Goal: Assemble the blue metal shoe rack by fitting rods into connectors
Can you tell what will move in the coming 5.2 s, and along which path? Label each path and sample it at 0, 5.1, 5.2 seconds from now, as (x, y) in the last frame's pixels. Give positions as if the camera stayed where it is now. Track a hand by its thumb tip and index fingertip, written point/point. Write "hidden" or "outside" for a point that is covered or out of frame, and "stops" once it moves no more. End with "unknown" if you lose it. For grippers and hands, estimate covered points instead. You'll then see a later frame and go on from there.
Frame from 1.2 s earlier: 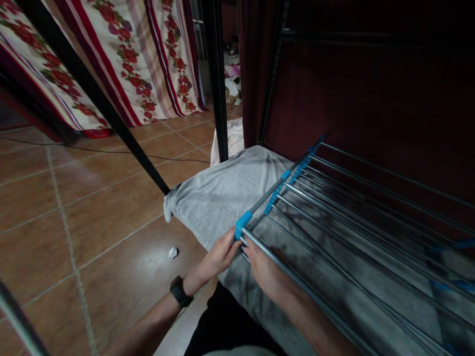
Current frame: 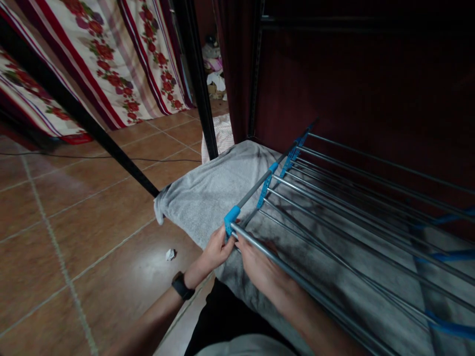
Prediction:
blue and metal shoe rack: (349, 232) (342, 223) (342, 223)
silver metal rod: (334, 265) (346, 247) (345, 247)
left hand: (234, 236)/(240, 225) (372, 269)/(391, 279) (371, 269)/(390, 279)
right hand: (239, 242)/(234, 231) (443, 319)/(440, 303) (449, 319)/(444, 303)

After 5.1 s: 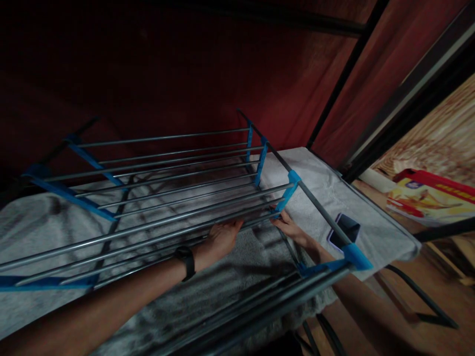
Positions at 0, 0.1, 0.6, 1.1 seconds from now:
left hand: (231, 233)/(245, 225) (230, 233)/(245, 225) (231, 230)/(243, 223) (251, 222)/(257, 217)

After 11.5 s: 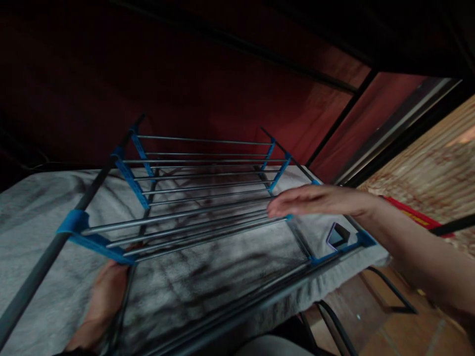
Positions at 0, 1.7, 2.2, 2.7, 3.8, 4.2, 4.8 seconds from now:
blue and metal shoe rack: hidden (224, 200) (222, 203) (225, 212) (233, 223) stops
right hand: (291, 211)/(274, 211) (291, 222)/(287, 222) (300, 224)/(297, 221) (323, 271)/(323, 271) (286, 305)/(279, 297) (285, 300)/(277, 296) (291, 282)/(286, 284)

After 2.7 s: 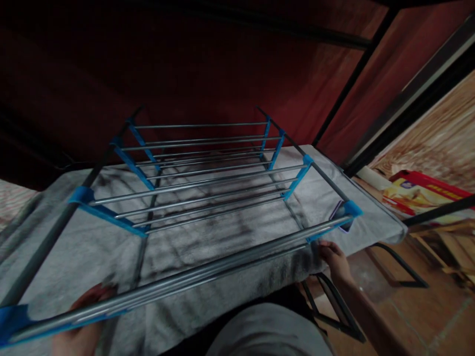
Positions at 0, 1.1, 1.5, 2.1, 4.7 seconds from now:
blue and metal shoe rack: (212, 193) (220, 202) (220, 202) (220, 202) (224, 206)
left hand: (105, 301)/(105, 299) (227, 309)/(236, 304) (235, 296)/(245, 284) (225, 275)/(244, 260) (242, 276)/(249, 267)
right hand: (319, 247)/(320, 247) (280, 275)/(275, 269) (280, 271)/(273, 268) (285, 256)/(281, 258) (300, 243)/(297, 244)

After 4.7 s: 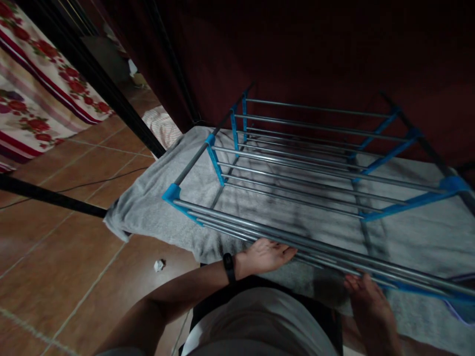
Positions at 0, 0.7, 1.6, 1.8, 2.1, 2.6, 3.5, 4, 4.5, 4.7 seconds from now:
blue and metal shoe rack: (297, 188) (293, 177) (295, 176) (295, 175) (298, 175) (295, 175) (297, 175) (292, 175) (292, 175) (297, 176)
left hand: (285, 257)/(293, 254) (270, 245)/(288, 245) (268, 243)/(286, 242) (268, 245)/(285, 245) (270, 237)/(287, 237) (284, 255)/(299, 252) (288, 254)/(301, 251) stops
right hand: (363, 273)/(358, 272) (330, 268)/(324, 258) (329, 270)/(324, 259) (328, 269)/(323, 258) (352, 282)/(344, 271) (385, 289)/(386, 276) (386, 292)/(384, 272) unknown

